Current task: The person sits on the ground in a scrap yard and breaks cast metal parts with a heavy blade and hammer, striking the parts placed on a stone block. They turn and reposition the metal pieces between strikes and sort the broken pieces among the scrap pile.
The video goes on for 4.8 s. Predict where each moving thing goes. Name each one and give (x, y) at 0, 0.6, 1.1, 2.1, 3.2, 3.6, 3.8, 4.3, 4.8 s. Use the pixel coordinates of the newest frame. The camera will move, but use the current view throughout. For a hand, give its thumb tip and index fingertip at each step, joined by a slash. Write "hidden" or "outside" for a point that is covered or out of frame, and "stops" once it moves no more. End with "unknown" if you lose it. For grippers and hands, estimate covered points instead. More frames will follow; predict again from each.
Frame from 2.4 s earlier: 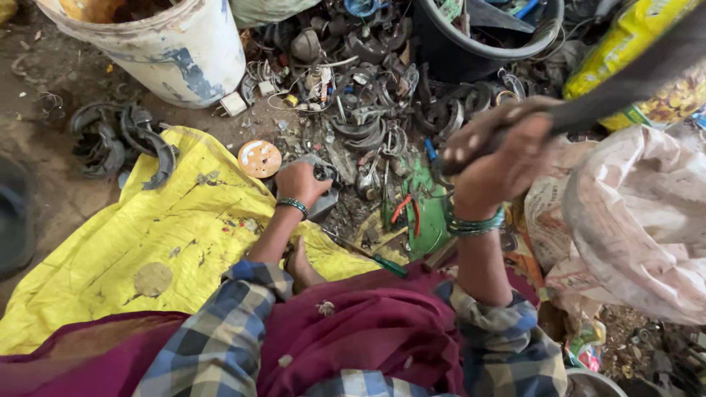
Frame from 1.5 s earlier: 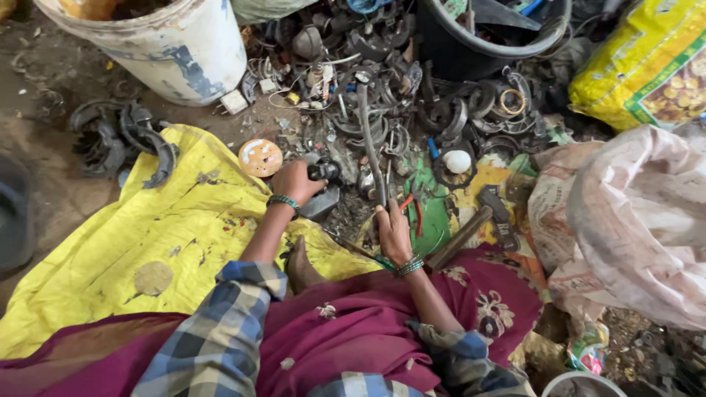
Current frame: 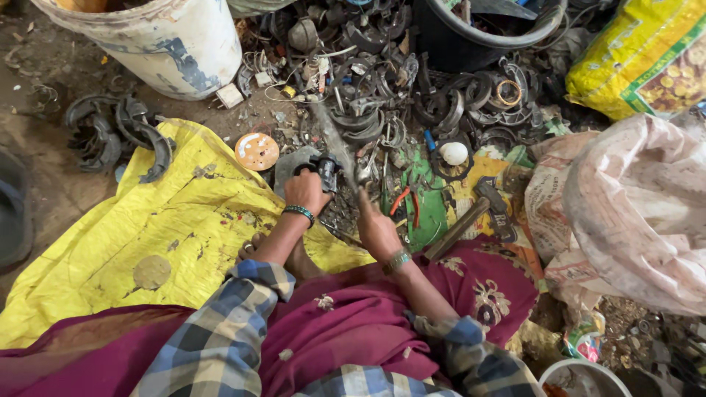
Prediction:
long curved steel blade: (338, 150) (412, 100) (573, 84) (331, 159) (458, 120) (440, 75) (431, 112) (345, 156) (346, 161)
black cast metal part with round socket: (322, 173) (324, 174) (323, 174) (319, 166) (317, 170) (307, 169) (314, 170) (307, 160) (309, 160)
left hand: (333, 194)/(315, 187) (334, 197)/(319, 189) (331, 198)/(315, 186) (325, 186)/(308, 175) (318, 191)/(302, 183) (307, 171)/(280, 173) (312, 165)/(286, 177) (305, 164)/(299, 156) (316, 177)/(300, 145)
right hand: (364, 218)/(368, 190) (380, 189)/(388, 177) (413, 159)/(421, 154) (352, 213)/(359, 197) (386, 175)/(393, 169) (397, 178)/(406, 177) (387, 184)/(394, 187) (348, 222)/(353, 218) (351, 223)/(351, 209)

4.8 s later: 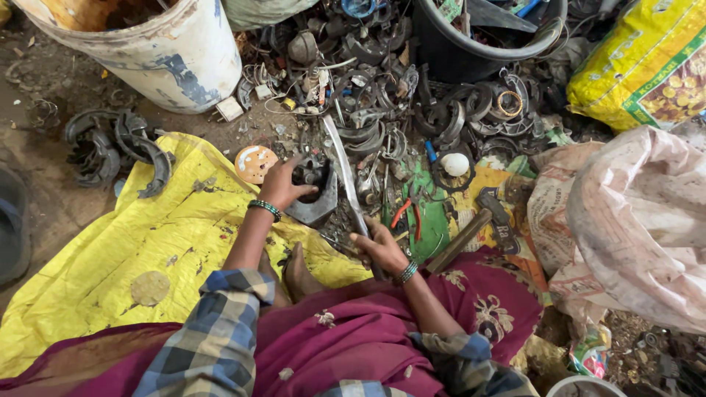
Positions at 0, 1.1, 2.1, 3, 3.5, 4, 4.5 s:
long curved steel blade: (346, 174) (352, 142) (342, 150) (505, 53) (384, 138) (353, 168) (344, 169)
black cast metal part with round socket: (309, 176) (317, 190) (299, 187) (292, 192) (292, 187) (303, 188) (306, 180)
left hand: (316, 189)/(301, 158) (322, 203)/(298, 199) (305, 198)/(285, 176) (193, 109)/(176, 101) (298, 183)/(294, 162) (301, 179)/(295, 175) (300, 164)/(302, 167)
right hand: (352, 237)/(352, 222) (365, 228)/(373, 197) (364, 217)/(368, 193) (421, 142)/(438, 125) (371, 214)/(377, 202) (358, 233)/(362, 213) (354, 235)/(361, 209)

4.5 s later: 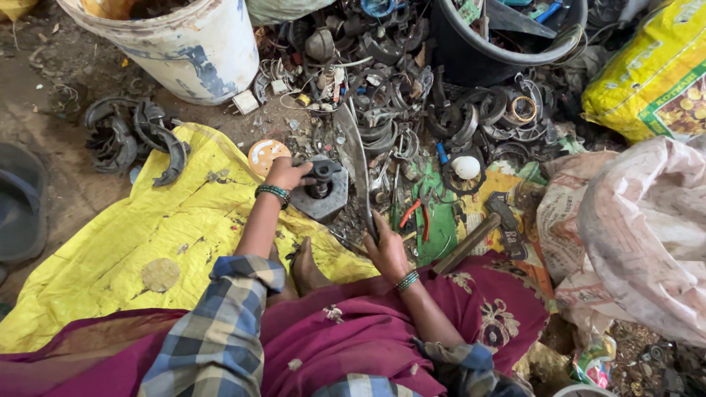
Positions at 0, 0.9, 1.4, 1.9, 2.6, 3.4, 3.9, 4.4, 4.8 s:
long curved steel blade: (359, 168) (334, 182) (327, 182) (438, 118) (484, 106) (392, 142) (399, 166) (425, 186) (421, 188)
black cast metal part with round socket: (320, 176) (316, 185) (313, 186) (317, 186) (317, 186) (317, 186) (325, 183) (327, 181) (276, 95)
small dark broken metal fragment: hidden hidden hidden (240, 124) (210, 109) (227, 117) hidden hidden hidden
left hand: (314, 161)/(316, 164) (316, 178)/(308, 179) (315, 181)/(310, 177) (258, 121)/(257, 124) (226, 99)/(228, 100) (243, 108)/(242, 109) (338, 190)/(326, 168) (338, 190)/(321, 173) (266, 87)/(265, 85)
right hand: (366, 235)/(374, 209) (356, 242)/(365, 226) (357, 240)/(364, 228) (386, 208)/(395, 201) (408, 189)/(414, 187) (379, 210)/(393, 202) (386, 218)/(392, 218) (400, 214)/(402, 219) (392, 218)/(405, 221)

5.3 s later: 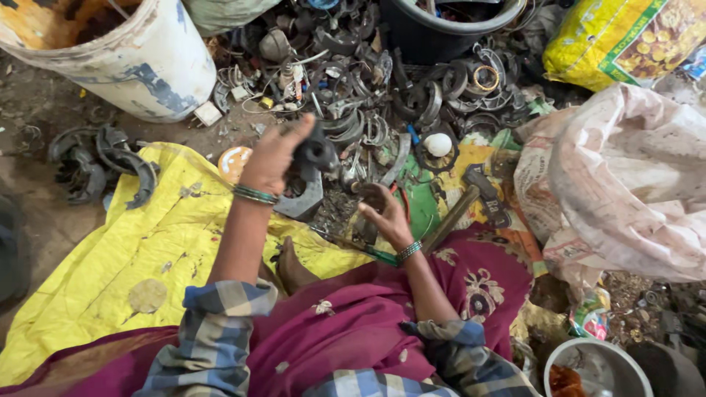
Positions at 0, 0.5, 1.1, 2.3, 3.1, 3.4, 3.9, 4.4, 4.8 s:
black cast metal part with round socket: (313, 152) (375, 192) (391, 206) (373, 194) (378, 199) (378, 195) (380, 190) (371, 203) (367, 201)
left hand: (306, 121)/(311, 132) (375, 177)/(365, 178) (385, 240)/(402, 176) (379, 190)/(360, 164) (377, 193)/(374, 163) (374, 189)/(369, 168) (363, 170)/(371, 163) (361, 171)/(347, 192) (356, 165)/(346, 189)
right hand: (361, 207)/(367, 187) (363, 208)/(361, 198) (359, 234)/(362, 204) (380, 207)/(358, 204) (366, 218)/(355, 208) (359, 215)/(352, 201) (351, 215)/(373, 189) (348, 222)/(364, 198) (347, 221)/(363, 194)

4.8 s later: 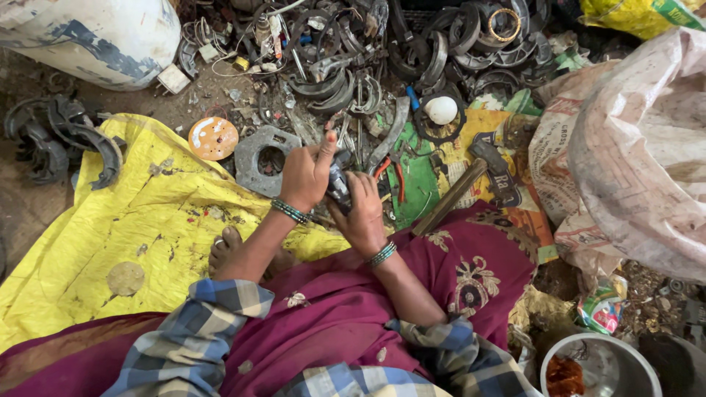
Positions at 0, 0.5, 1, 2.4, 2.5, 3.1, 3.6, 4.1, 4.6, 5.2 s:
left hand: (332, 137)/(328, 164) (303, 131)/(332, 143) (338, 161)/(350, 142) (324, 139)/(322, 161) (324, 140)/(321, 162) (329, 146)/(328, 172) (331, 149)/(330, 174) (332, 149)/(319, 175) (337, 159)/(340, 178) (339, 160)/(342, 178)
right hand: (329, 202)/(346, 171) (336, 200)/(342, 162) (327, 201)/(350, 171) (351, 193)/(344, 168) (363, 184)/(344, 170) (351, 188)/(345, 176) (351, 186)/(346, 178) (336, 200)/(345, 181) (358, 183)/(350, 182) (359, 186)/(348, 179)

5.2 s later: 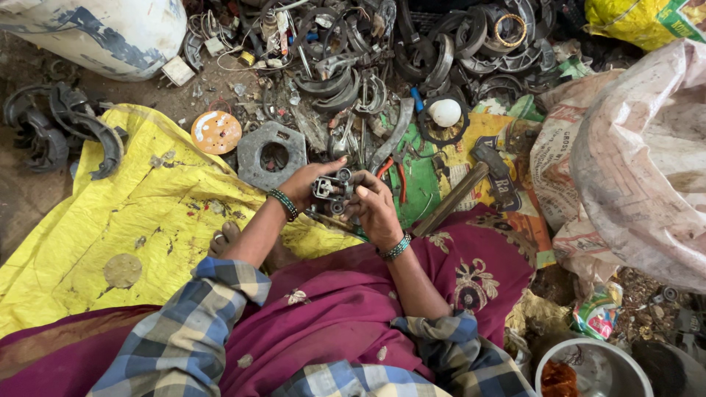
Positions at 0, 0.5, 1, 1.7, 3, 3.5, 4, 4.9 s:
black cast metal part with round socket: (332, 189) (330, 192) (337, 190) (336, 185) (343, 194) (342, 207) (301, 168) (268, 154)
left hand: (342, 160)/(344, 178) (342, 158)/(344, 180) (342, 153)/(343, 173) (329, 139)/(338, 159) (328, 175)/(345, 167) (331, 230)/(338, 204) (304, 184)/(300, 172) (279, 167)/(276, 146)
right hand: (362, 186)/(351, 179) (361, 192)/(348, 180) (345, 200)/(352, 184) (355, 195)/(352, 174) (367, 177)/(352, 172) (351, 185)/(350, 179) (371, 168)/(370, 164) (375, 183)/(386, 177)

